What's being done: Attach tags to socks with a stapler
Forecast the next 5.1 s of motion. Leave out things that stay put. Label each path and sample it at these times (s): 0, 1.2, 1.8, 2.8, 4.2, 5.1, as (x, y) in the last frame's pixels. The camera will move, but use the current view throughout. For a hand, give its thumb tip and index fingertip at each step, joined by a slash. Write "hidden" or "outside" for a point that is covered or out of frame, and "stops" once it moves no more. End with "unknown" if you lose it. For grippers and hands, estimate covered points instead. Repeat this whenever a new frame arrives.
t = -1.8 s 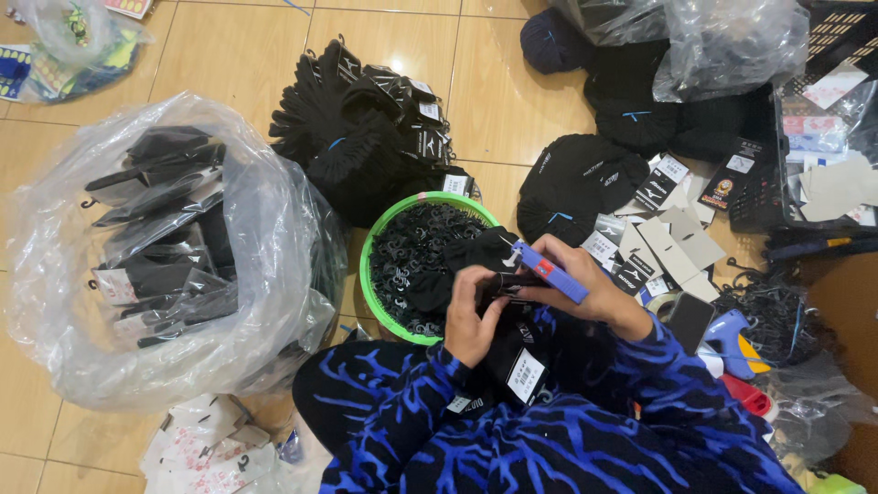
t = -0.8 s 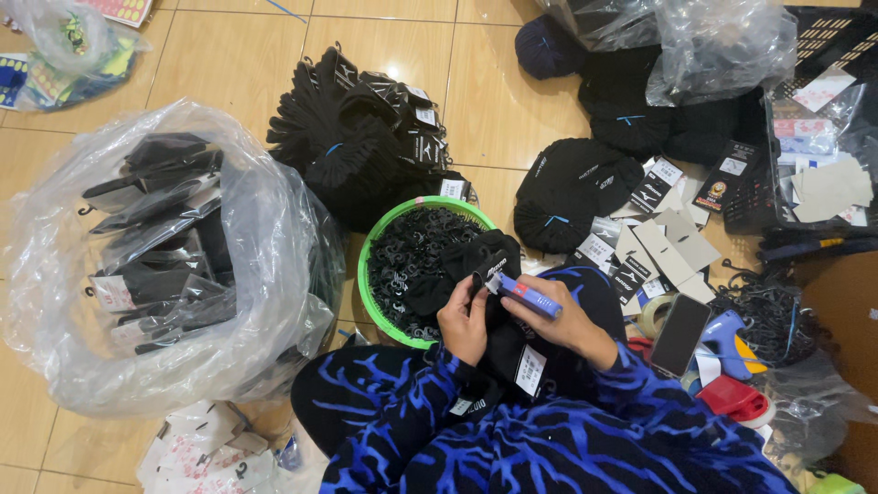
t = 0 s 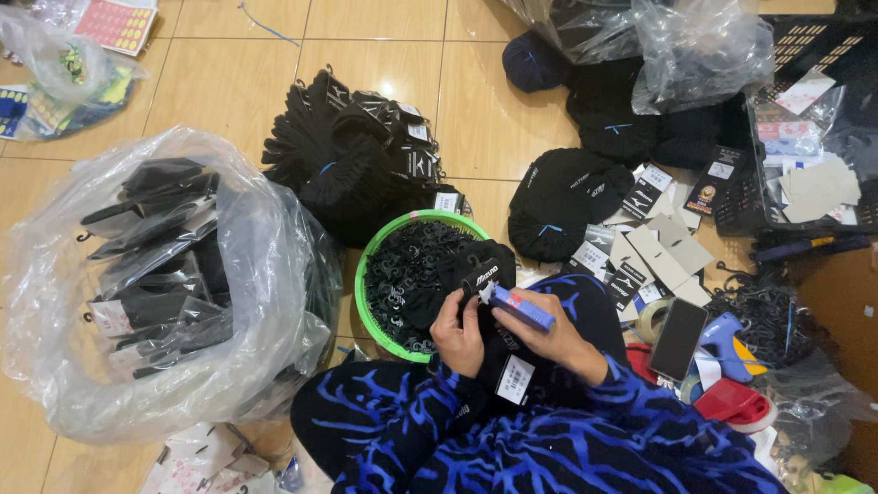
blue tagging gun: (523, 310) (537, 317) (642, 237) (679, 249) (643, 205) (580, 286)
bundle of black socks: (483, 313) (484, 317) (494, 323) (500, 321) (494, 302) (494, 304)
black card tag with barcode: (486, 284) (487, 285) (519, 392) stops
black card tag with barcode: (645, 192) (645, 192) (645, 192) (645, 192) (646, 179) (540, 279)
left hand: (470, 298)/(467, 291) (495, 303)/(501, 282) (477, 290)/(458, 299) (515, 302)/(495, 278) (505, 308)/(497, 284) (524, 300)/(521, 275)
right hand: (498, 316)/(504, 317) (518, 302)/(516, 334) (619, 249)/(637, 247) (638, 251)/(646, 246) (638, 223)/(647, 208) (543, 282)/(546, 268)

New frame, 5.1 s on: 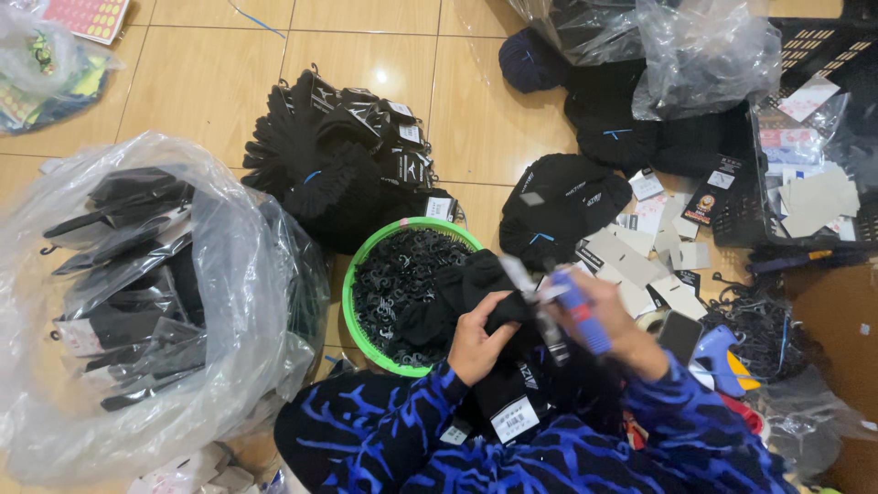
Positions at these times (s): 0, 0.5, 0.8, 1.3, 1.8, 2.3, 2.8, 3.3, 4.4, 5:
blue tagging gun: (579, 310) (551, 318) (552, 320) (530, 332) (530, 334) (538, 337) (566, 331) (612, 279) (664, 263) (587, 312)
bundle of black socks: (488, 327) (488, 345) (490, 347) (487, 341) (493, 337) (494, 342) (493, 343) (497, 336) (500, 342) (497, 347)
black card tag with barcode: (538, 307) (516, 324) (506, 325) (487, 309) (501, 317) (503, 322) (507, 336) (501, 463) stops
black card tag with barcode: hidden hidden hidden hidden hidden hidden hidden hidden (621, 265) (580, 309)
left hand: (520, 324)/(518, 297) (514, 338)/(510, 306) (503, 329)/(500, 321) (476, 307)/(479, 301) (482, 313)/(484, 306) (506, 317)/(506, 310) (491, 316)/(498, 292) (487, 310)/(460, 316) (484, 301)/(473, 298) (513, 301)/(502, 287)
right hand: (540, 304)/(544, 290) (524, 333)/(536, 307) (520, 334)/(535, 307) (508, 336)/(520, 333) (504, 335)/(514, 333) (508, 342)/(526, 344) (531, 338)/(543, 356) (613, 289)/(617, 281) (628, 273)/(638, 270) (583, 317)/(589, 312)

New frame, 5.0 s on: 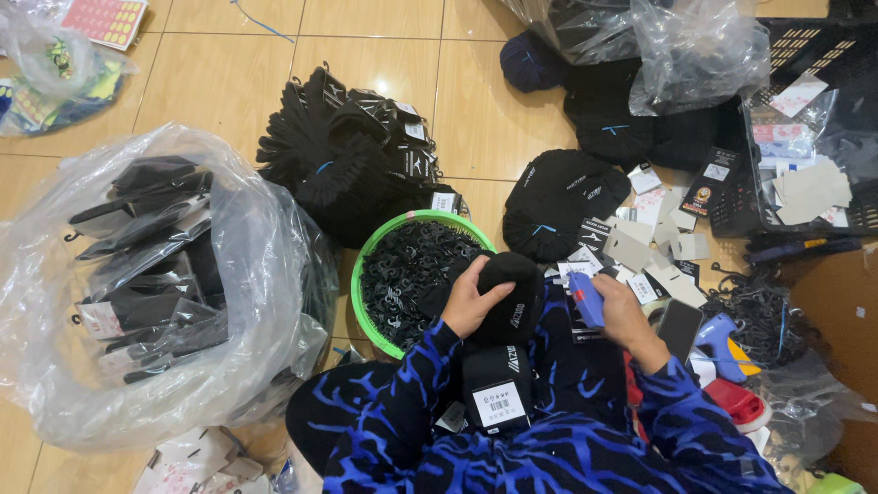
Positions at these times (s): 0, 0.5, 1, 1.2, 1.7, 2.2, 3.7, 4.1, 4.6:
blue tagging gun: (586, 298) (572, 305) (575, 304) (569, 311) (585, 300) (579, 296) (548, 312) (598, 299) (600, 249)
black card tag with barcode: (579, 295) (534, 298) (538, 306) (530, 309) (525, 317) (522, 313) (511, 283) (494, 290) (501, 398)
left hand: (514, 284)/(503, 272) (535, 301)/(536, 283) (525, 308)/(518, 281) (526, 309)/(528, 286) (521, 308)/(521, 308) (511, 301)/(511, 302) (509, 300)/(521, 277) (479, 290)/(470, 258) (495, 290)/(476, 290)
right hand: (582, 303)/(587, 298) (541, 302)/(547, 287) (552, 306)/(557, 287) (540, 315)/(547, 301) (548, 303)/(550, 297) (548, 300)/(555, 286) (531, 295)/(528, 328) (571, 315)/(575, 312) (591, 263)/(605, 256)

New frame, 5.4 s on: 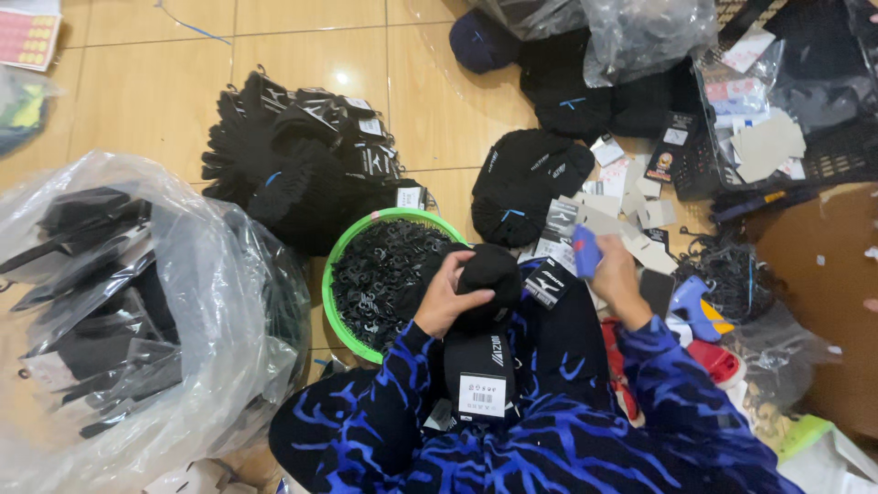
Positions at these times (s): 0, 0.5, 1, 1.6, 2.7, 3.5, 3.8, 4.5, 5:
blue tagging gun: (586, 252) (583, 243) (531, 295) (521, 305) (534, 300) (577, 252) (569, 248) (681, 234) (653, 248)
bundle of black socks: (483, 318) (480, 317) (479, 327) (480, 328) (482, 326) (482, 316) (492, 315) (505, 335) (507, 329)
black card tag with barcode: (551, 268) (552, 257) (489, 288) (471, 273) (487, 275) (477, 376) (441, 400) (462, 412) (462, 412)
black card tag with barcode: hidden hidden hidden hidden hidden hidden hidden (630, 241) (599, 262)
left hand: (492, 296)/(474, 255) (493, 305)/(481, 276) (481, 290)/(483, 271) (458, 274)/(456, 277) (487, 291)/(498, 271) (471, 282)/(467, 284) (471, 280)/(472, 274) (505, 292)/(488, 289) (526, 304)/(503, 296)
right hand: (585, 264)/(587, 249) (557, 250)/(561, 239) (497, 305)/(502, 278) (498, 312)/(510, 305) (514, 290)/(517, 321) (583, 259)/(582, 255) (580, 249)/(574, 247) (650, 226)/(660, 223) (606, 242)/(616, 232)

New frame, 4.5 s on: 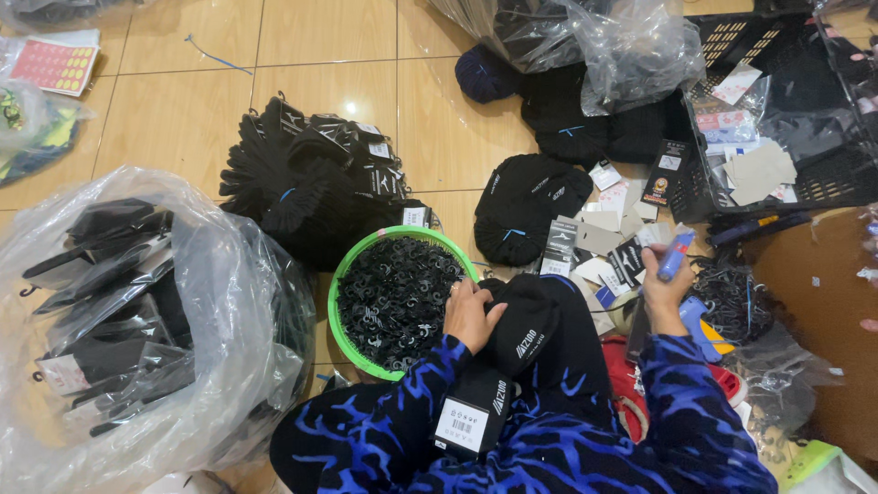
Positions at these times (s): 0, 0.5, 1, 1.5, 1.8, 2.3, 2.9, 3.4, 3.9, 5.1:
blue tagging gun: (675, 255) (646, 264) (561, 303) (561, 301) (541, 317) (539, 308) (556, 301) (579, 244) (586, 232) (582, 277)
bundle of black socks: (505, 351) (506, 343) (501, 348) (502, 347) (499, 342) (499, 342) (495, 352) (501, 339) stops
black card tag with barcode: (627, 262) (596, 280) (523, 311) (517, 296) (500, 285) (508, 283) (503, 289) (464, 405) stops
black card tag with barcode: hidden hidden hidden hidden hidden hidden (553, 247) (558, 248) (558, 245) (546, 268)
left hand: (504, 308)/(488, 305) (525, 318)/(502, 310) (514, 293)/(519, 286) (503, 297)/(494, 288) (489, 282)/(490, 277) (502, 305)/(492, 264) (485, 288)/(487, 259) (502, 296)/(481, 290) (503, 288)/(496, 284) (517, 307)/(510, 291)
right hand: (645, 247)/(655, 245) (600, 258)/(611, 250) (523, 306)/(528, 282) (533, 303)/(554, 288) (519, 317)/(532, 318) (517, 312)/(529, 318) (533, 308)/(543, 332) (564, 258)/(577, 247) (588, 238)/(594, 232) (563, 294)/(564, 279)

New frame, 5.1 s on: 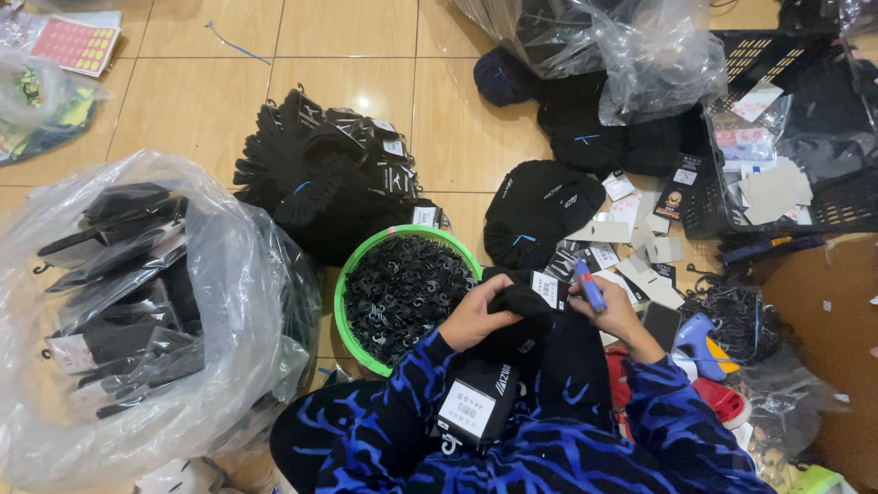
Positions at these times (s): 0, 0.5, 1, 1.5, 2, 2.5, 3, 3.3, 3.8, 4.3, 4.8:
blue tagging gun: (590, 288) (573, 304) (610, 287) (572, 323) (562, 314) (555, 290) (553, 285) (573, 278) (534, 313) (532, 309) (551, 309)
black card tag with barcode: (554, 277) (563, 300) (560, 288) (548, 286) (536, 293) (518, 290) (507, 302) (508, 300) (488, 280) (500, 283) (507, 294)
left hand: (525, 316)/(518, 299) (521, 310)/(514, 280) (515, 299)/(532, 279) (532, 296)/(538, 305) (514, 294)/(522, 304) (510, 288)/(510, 271) (508, 302)/(504, 286) (497, 291)/(489, 284) (477, 280)/(472, 275) (496, 303)/(482, 267) (491, 299)/(493, 268)
right hand: (570, 304)/(572, 289) (563, 305)/(572, 298) (572, 286)/(578, 277) (543, 308)/(549, 302) (531, 302)/(543, 299) (515, 289)/(528, 282) (518, 299)/(528, 280) (532, 279)/(539, 272) (511, 315)/(525, 321) (509, 312)/(523, 324) (524, 315)/(537, 334)

